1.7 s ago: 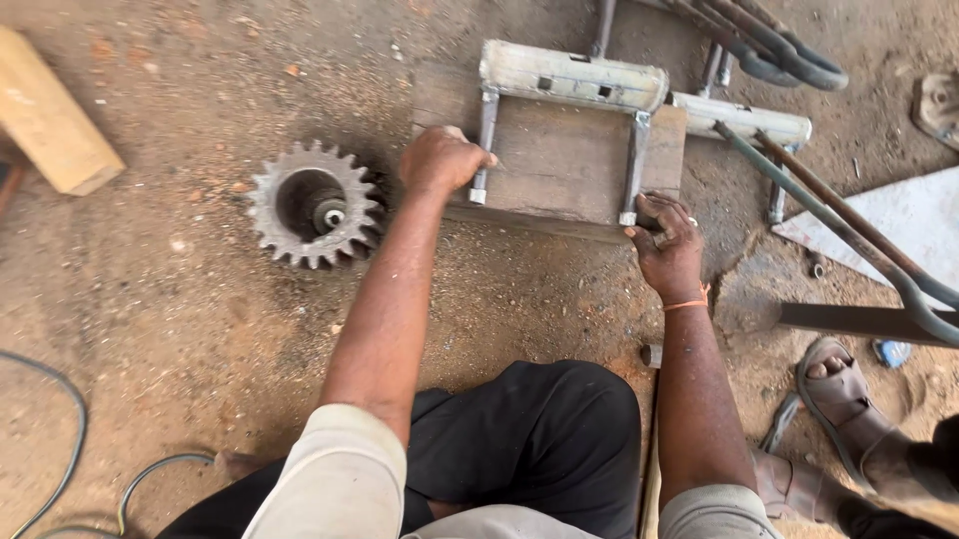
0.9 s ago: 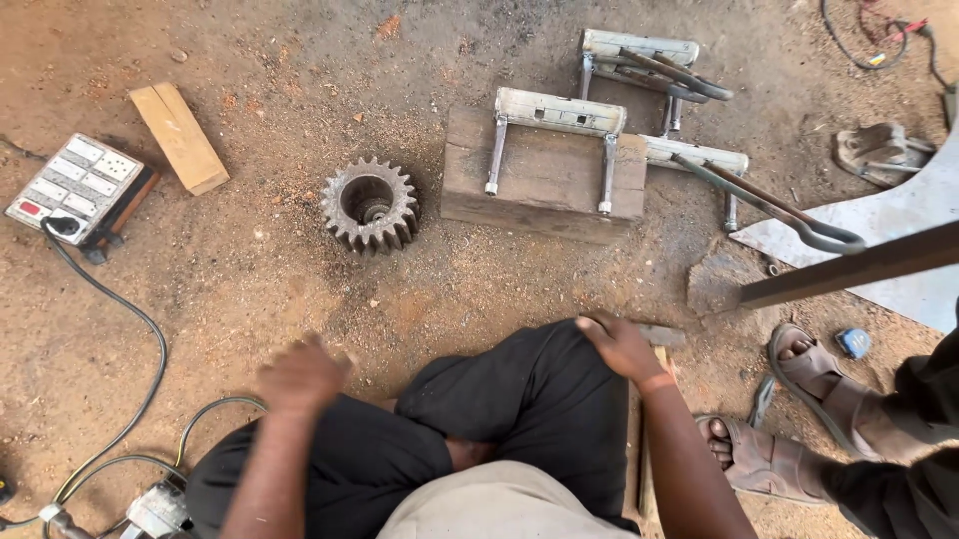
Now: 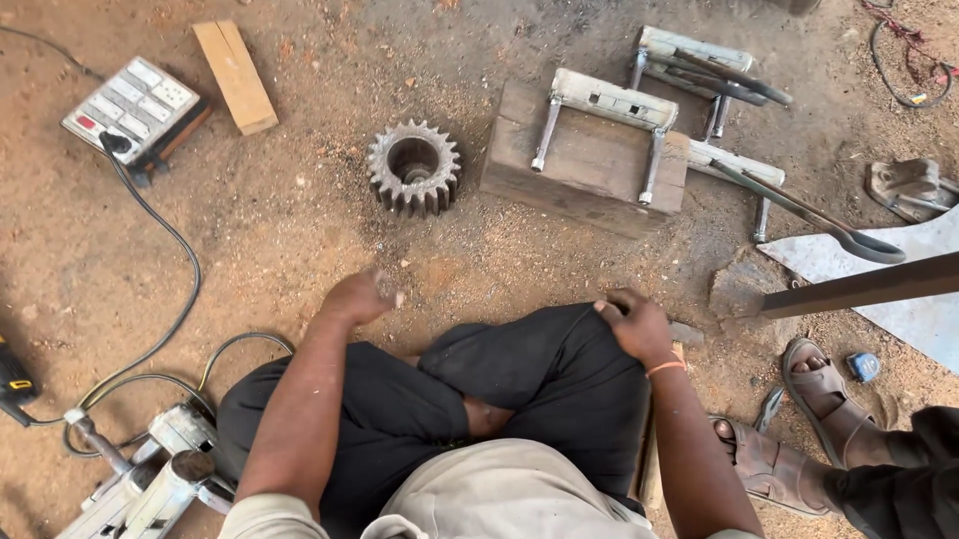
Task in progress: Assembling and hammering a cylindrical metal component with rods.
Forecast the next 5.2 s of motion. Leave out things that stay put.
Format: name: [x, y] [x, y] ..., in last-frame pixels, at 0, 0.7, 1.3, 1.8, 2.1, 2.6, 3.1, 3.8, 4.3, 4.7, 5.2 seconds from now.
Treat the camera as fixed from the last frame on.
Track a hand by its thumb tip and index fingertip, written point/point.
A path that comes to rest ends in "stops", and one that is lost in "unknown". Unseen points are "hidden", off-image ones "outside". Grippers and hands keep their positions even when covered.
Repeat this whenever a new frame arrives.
left hand: [403, 303]/[385, 279] [407, 321]/[396, 296] [405, 317]/[394, 292] [406, 318]/[394, 295] [397, 330]/[384, 307] [387, 337]/[372, 312] [393, 336]/[379, 314] [394, 329]/[381, 308] [395, 328]/[384, 305] [395, 329]/[384, 309] [389, 332]/[377, 311]
right hand: [598, 303]/[611, 289] [591, 304]/[604, 288] [635, 258]/[631, 251] [748, 204]/[694, 202] [737, 212]/[684, 210] [726, 222]/[677, 219] [724, 218]/[673, 216] [646, 234]/[629, 237] [588, 246]/[592, 242] [576, 251]/[583, 246] [570, 256]/[580, 246]

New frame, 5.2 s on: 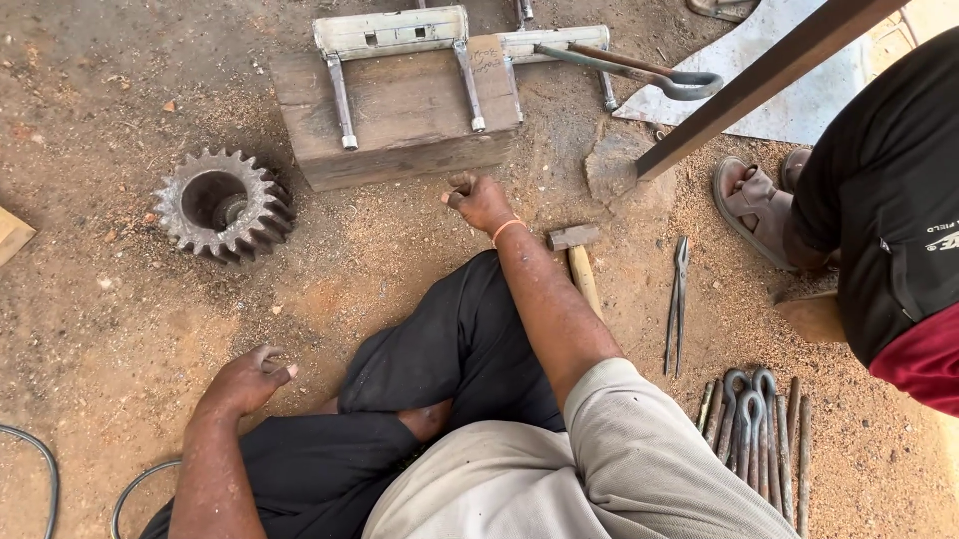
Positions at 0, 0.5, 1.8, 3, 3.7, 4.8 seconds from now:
left hand: [297, 369]/[278, 352] [297, 369]/[276, 352] [385, 139]/[369, 133] [415, 71]/[388, 7] [398, 120]/[404, 130] outside/[431, 5]
right hand: [442, 198]/[450, 181] [461, 197]/[458, 178] [522, 227]/[538, 204] [560, 248]/[563, 219] [557, 257]/[559, 225] [565, 252]/[566, 221]

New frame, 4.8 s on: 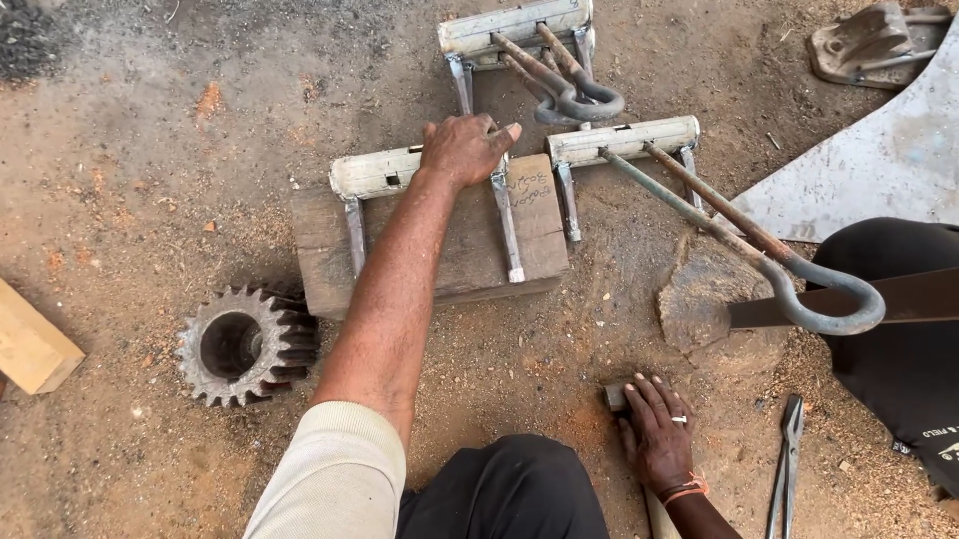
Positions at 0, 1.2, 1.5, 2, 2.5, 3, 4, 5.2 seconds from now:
off-white metal tube with square holes: [417, 166] [417, 166] [417, 166] [417, 166] [417, 156] [431, 233] [637, 456] [618, 467]
short steel rod with square end: [357, 237] [357, 237] [357, 237] [357, 237] [366, 269] [331, 322] outside outside
short steel rod with square end: [506, 226] [506, 226] [506, 226] [506, 226] [501, 215] [522, 324] [769, 462] [721, 398]
left hand: [518, 132]/[491, 131] [387, 427]/[365, 397] [311, 498]/[291, 465] [407, 264]/[381, 179] [424, 198]/[415, 156] [427, 273]/[423, 218] [628, 456]/[577, 374] [644, 467]/[609, 420]
right hand: [624, 421]/[629, 385] [627, 371]/[639, 354] [693, 333]/[684, 326] [603, 411]/[619, 369] [598, 409]/[613, 367] [591, 412]/[601, 374] [625, 477]/[622, 400] outside/[653, 505]

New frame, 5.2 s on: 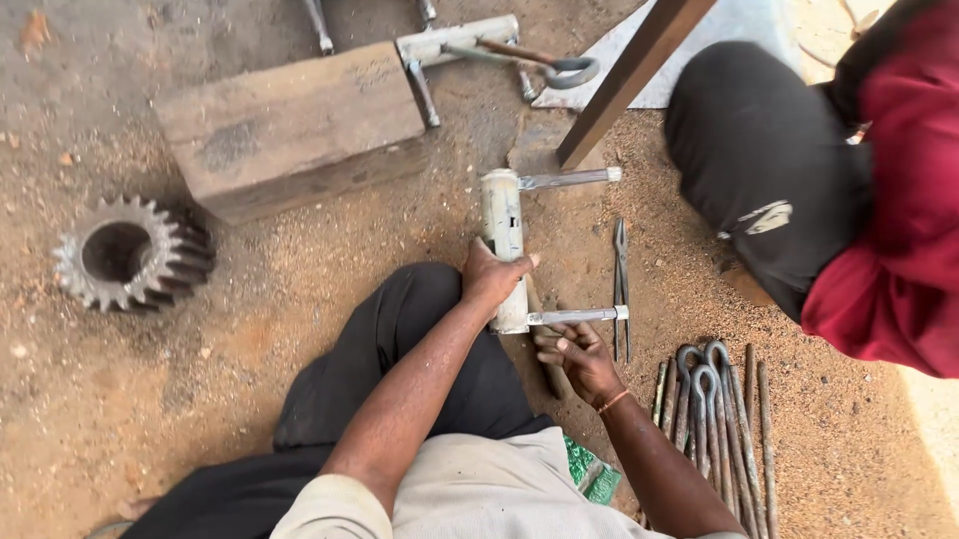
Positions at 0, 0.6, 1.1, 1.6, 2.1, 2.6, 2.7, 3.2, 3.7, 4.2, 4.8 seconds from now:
short steel rod with square end: [577, 316] [570, 317] [566, 319] [568, 315] [570, 316] [570, 314] [569, 315] [572, 313] [570, 311] [572, 311] [548, 310]
short steel rod with square end: [569, 178] [571, 181] [563, 182] [563, 179] [564, 176] [564, 174] [564, 176] [562, 178] [560, 177] [561, 175] [550, 168]
right hand: [559, 338]/[556, 310] [566, 311]/[555, 304] [544, 324]/[548, 303] [546, 320]/[549, 305] [547, 319]/[549, 304] [547, 318]/[549, 303] [548, 317]/[547, 303] [548, 318]/[547, 305] [548, 316]/[547, 302] stops

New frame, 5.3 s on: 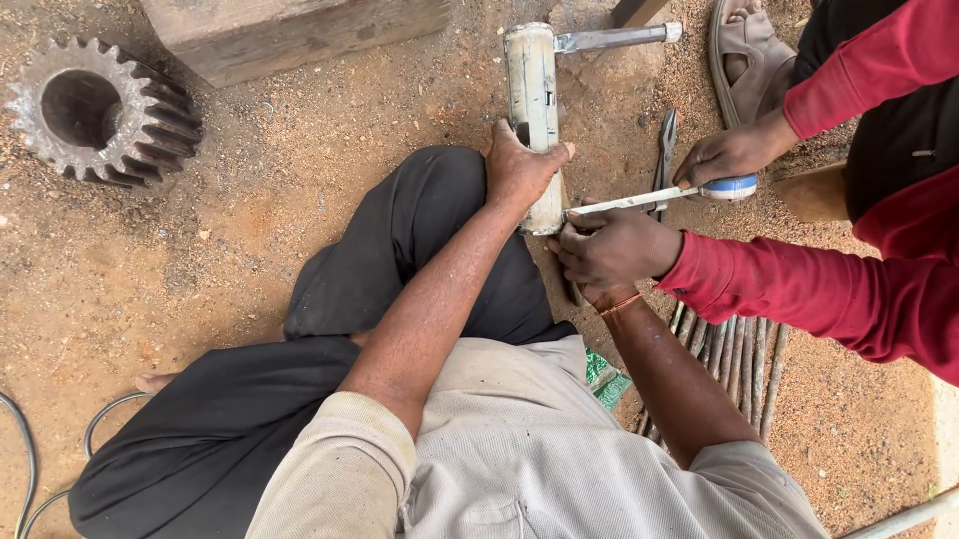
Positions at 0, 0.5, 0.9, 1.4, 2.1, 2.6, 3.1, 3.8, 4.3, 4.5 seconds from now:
off-white metal tube with square holes: [535, 127] [535, 129] [544, 134] [542, 134] [485, 122] [213, 196] [185, 159] [202, 169] stops
short steel rod with square end: [621, 210] [640, 206] [655, 203] [659, 196] [423, 287] [403, 397] [236, 510] stops
short steel rod with square end: [617, 37] [618, 39] [631, 42] [625, 42] outside [110, 71] [50, 31] [79, 49] [68, 39] [80, 43]
hammer with wooden handle: [565, 225] [565, 225] [565, 225] [565, 225] [565, 225] [565, 225] [537, 208] outside outside outside
left hand: [567, 149]/[521, 126] [568, 148]/[522, 127] [576, 152]/[535, 127] [575, 151]/[533, 130] [512, 129]/[506, 117] [244, 200]/[240, 186] [211, 161]/[214, 151] [225, 170]/[223, 161] [219, 162]/[218, 151] [227, 165]/[220, 154]
right hand: [587, 214]/[573, 224] [595, 214]/[568, 225] [595, 222]/[574, 235] [607, 225]/[591, 210] [586, 236]/[617, 213] [593, 254]/[610, 223] [613, 236]/[619, 225] [161, 123]/outside outside outside

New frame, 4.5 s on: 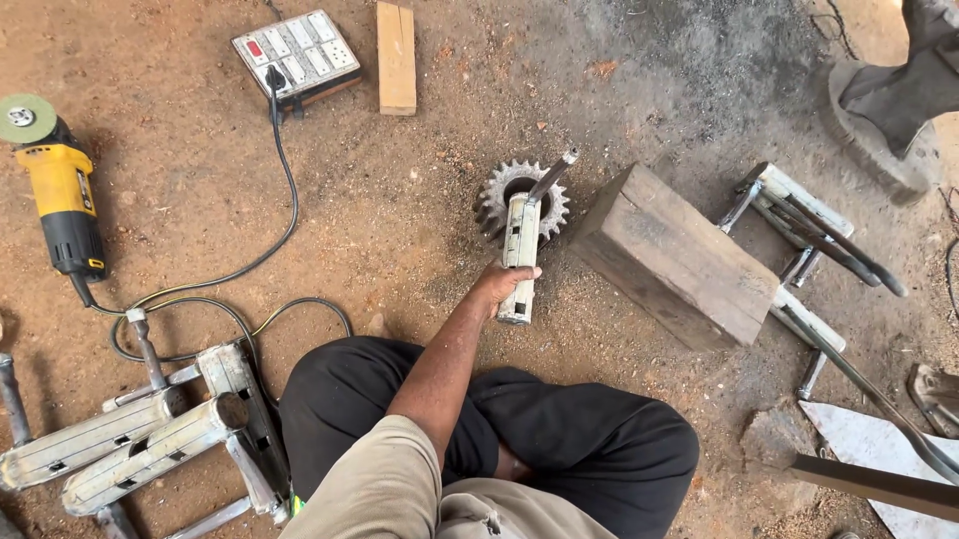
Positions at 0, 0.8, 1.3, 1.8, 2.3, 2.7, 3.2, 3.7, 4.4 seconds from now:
off-white metal tube with square holes: [518, 258] [520, 248] [537, 252] [547, 252] [549, 246] [543, 247] [537, 252] [562, 232] [564, 271]
short steel rod with square end: [551, 177] [578, 182] [544, 155] [519, 183] [514, 174] [509, 177] [497, 182] [614, 176] [666, 269]
hammer with wooden handle: [660, 266] [659, 331] [680, 345] [703, 226] [595, 210] [645, 138] [567, 221] [632, 370] [632, 370]
left hand: [540, 274]/[529, 261] [539, 271]/[523, 249] [543, 269]/[539, 261] [527, 245]/[571, 248] [521, 244]/[565, 236] [517, 244]/[564, 247] [515, 245]/[556, 251] [574, 266]/[554, 225] [566, 308]/[549, 270]
right hand: [751, 296]/[774, 251] [623, 396]/[634, 372] [636, 407]/[652, 391] [664, 316]/[666, 292] [593, 266]/[601, 241] [617, 224]/[627, 202] [580, 278]/[588, 260] [655, 350]/[657, 343] [686, 299]/[684, 311]

